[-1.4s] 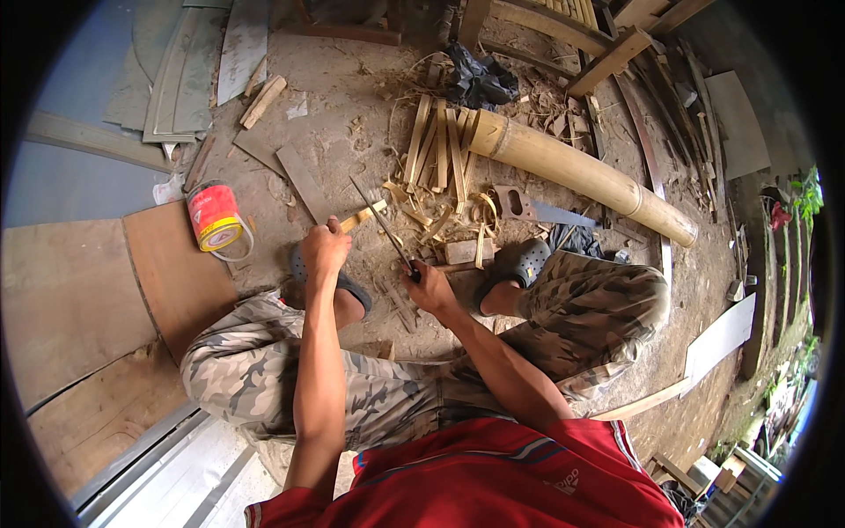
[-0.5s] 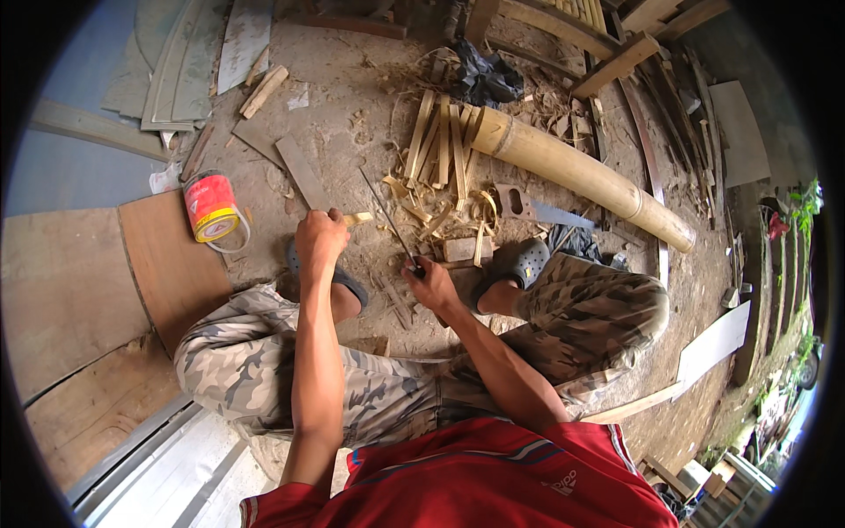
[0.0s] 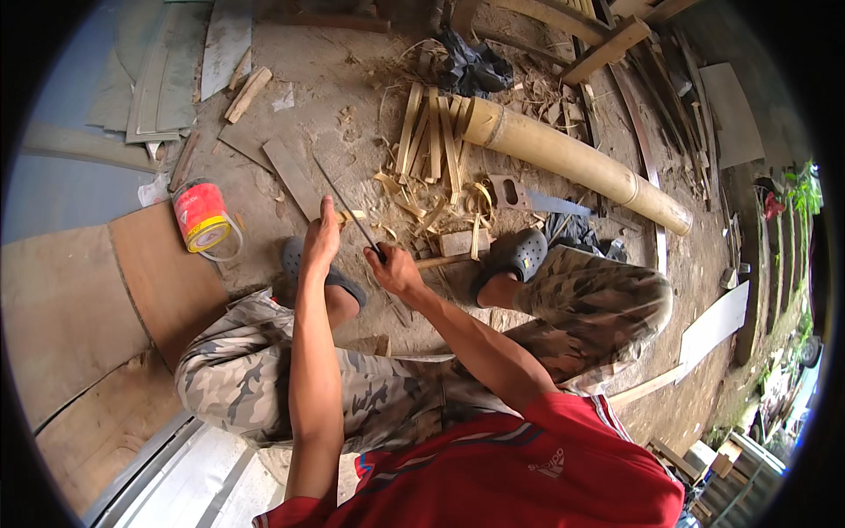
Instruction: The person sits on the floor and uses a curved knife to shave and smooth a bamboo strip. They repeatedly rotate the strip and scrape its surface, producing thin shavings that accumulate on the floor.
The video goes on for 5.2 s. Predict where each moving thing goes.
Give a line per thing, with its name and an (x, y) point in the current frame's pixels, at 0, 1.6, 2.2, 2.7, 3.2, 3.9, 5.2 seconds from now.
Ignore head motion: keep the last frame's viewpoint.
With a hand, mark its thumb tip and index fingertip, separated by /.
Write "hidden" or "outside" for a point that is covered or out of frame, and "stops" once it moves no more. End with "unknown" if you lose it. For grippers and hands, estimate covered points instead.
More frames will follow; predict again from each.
long knife with dark handle: (351, 214) (360, 206) (349, 219) (360, 198) (356, 203) (340, 220) (347, 219)
left hand: (325, 198)/(330, 221) (324, 216)/(330, 232) (325, 212)/(328, 224) (328, 206)/(331, 225) (318, 204)/(329, 222) (315, 213)/(330, 228) (321, 216)/(339, 229)

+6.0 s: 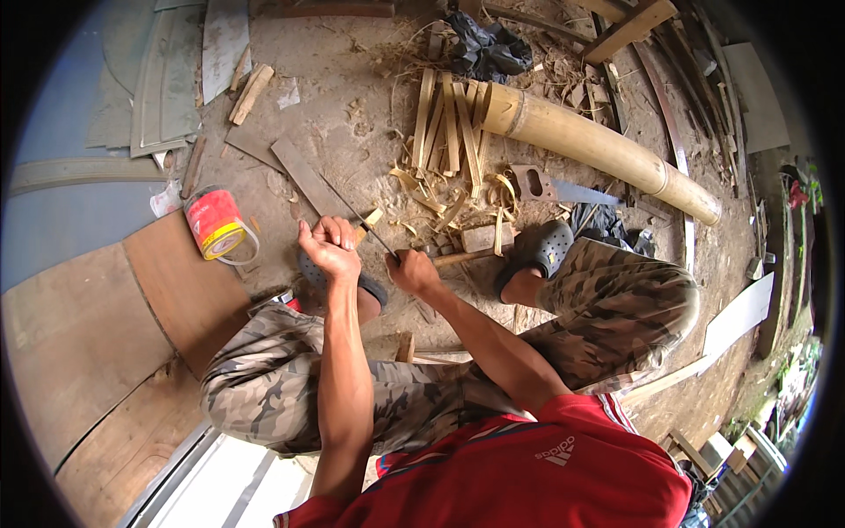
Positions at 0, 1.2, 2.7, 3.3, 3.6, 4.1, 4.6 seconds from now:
long knife with dark handle: (362, 220) (371, 211) (363, 207) (356, 202) (363, 216) (376, 211) (371, 218)
left hand: (296, 222)/(330, 242) (303, 196)/(335, 216) (306, 199)/(331, 223) (308, 202)/(331, 225) (305, 202)/(328, 225) (341, 167)/(355, 201) (313, 184)/(330, 212)

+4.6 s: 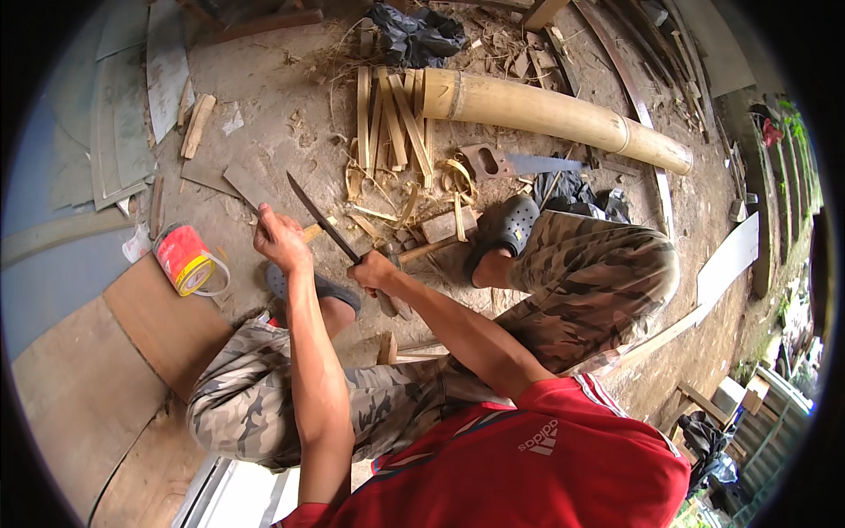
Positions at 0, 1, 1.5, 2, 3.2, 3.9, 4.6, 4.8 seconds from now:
long knife with dark handle: (329, 227) (318, 229) (296, 243) (304, 243) (282, 259) (331, 244) (336, 236) (305, 246)
bamboo strip: (309, 234) (308, 223) (300, 235) (293, 249) (299, 244) (302, 241) (298, 248) (298, 246)
left hand: (261, 207)/(282, 231) (242, 199)/(226, 212) (229, 218)/(220, 232) (226, 242)/(219, 250) (225, 246)/(221, 255) (238, 224)/(228, 236) (229, 242)/(222, 250) (229, 238)/(222, 245)
right hand: (354, 271)/(366, 280) (354, 263)/(362, 266) (344, 273)/(355, 273) (341, 280)/(352, 282) (342, 284)/(347, 288) (371, 267)/(376, 274) (369, 269)/(375, 275) (354, 283)/(358, 278)

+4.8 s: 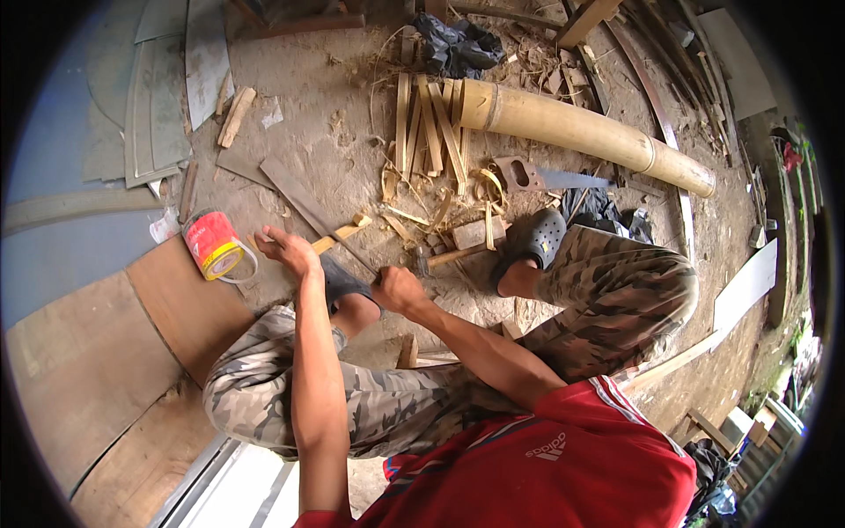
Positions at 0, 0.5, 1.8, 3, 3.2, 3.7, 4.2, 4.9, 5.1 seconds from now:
long knife with dark handle: (337, 240) (325, 239) (335, 251) (379, 234) (361, 253) (385, 244) (347, 247) (372, 231) (340, 244)
bamboo strip: (331, 239) (338, 234) (343, 243) (335, 240) (339, 237) (335, 242) (339, 236) stops
left hand: (264, 223)/(255, 230) (269, 221)/(260, 228) (277, 234)/(264, 238) (267, 227)/(258, 233) (262, 231)/(254, 237) (264, 232)/(258, 237) (268, 227)/(262, 232) (283, 222)/(276, 230) (278, 226)/(273, 233)
right hand: (382, 281)/(386, 277) (382, 279)/(386, 282) (380, 276)/(383, 276) (409, 270)/(410, 273) (399, 280)/(400, 279) (407, 279)/(410, 279) (389, 280)/(394, 281) (389, 269)/(395, 272) (378, 275)/(387, 274)

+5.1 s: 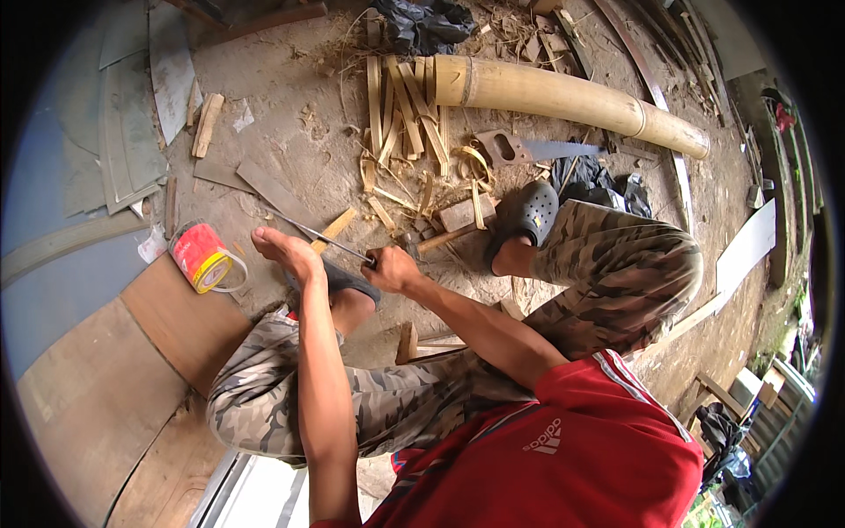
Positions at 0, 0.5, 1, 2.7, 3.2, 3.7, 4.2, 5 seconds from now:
long knife with dark handle: (326, 239) (322, 216) (339, 208) (333, 239) (349, 238) (335, 266) (342, 242) (371, 231)
bamboo strip: (329, 234) (327, 229) (323, 239) (341, 249) (332, 246) (326, 245) stops
left hand: (258, 232)/(256, 238) (252, 221)/(252, 225) (253, 228)/(252, 234) (283, 271)/(296, 267) (266, 267)/(291, 266) (261, 268)/(282, 268) (252, 270)/(276, 263) (255, 258)/(281, 251)
right hand: (369, 267)/(378, 265) (358, 254)/(371, 256) (367, 257)/(377, 259) (376, 271)/(384, 267) (389, 258)/(394, 260) (394, 265)/(403, 268) (388, 265)/(397, 269) (407, 264)/(412, 266)

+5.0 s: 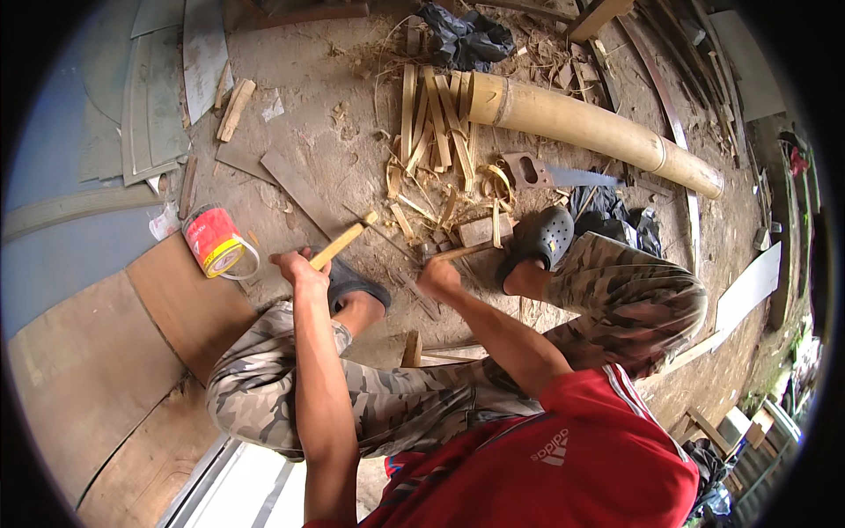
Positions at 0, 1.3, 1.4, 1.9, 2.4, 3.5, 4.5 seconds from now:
long knife with dark handle: (387, 239) (403, 241) (396, 240) (351, 233) (356, 227) (346, 244) (377, 236)
bamboo strip: (335, 247) (343, 241) (344, 243) (350, 242) (353, 239) (357, 238) (347, 241)
left hand: (270, 254)/(296, 249) (277, 248)/(300, 244) (278, 246)/(300, 243) (285, 244)/(324, 229) (280, 229)/(328, 220) (293, 230)/(315, 231) (275, 241)/(272, 242)
right hand: (419, 275)/(423, 277) (421, 279)/(423, 281) (422, 279)/(424, 281) (386, 274)/(394, 272) (387, 268)/(395, 268) (391, 271)/(398, 271) (411, 270)/(416, 274)

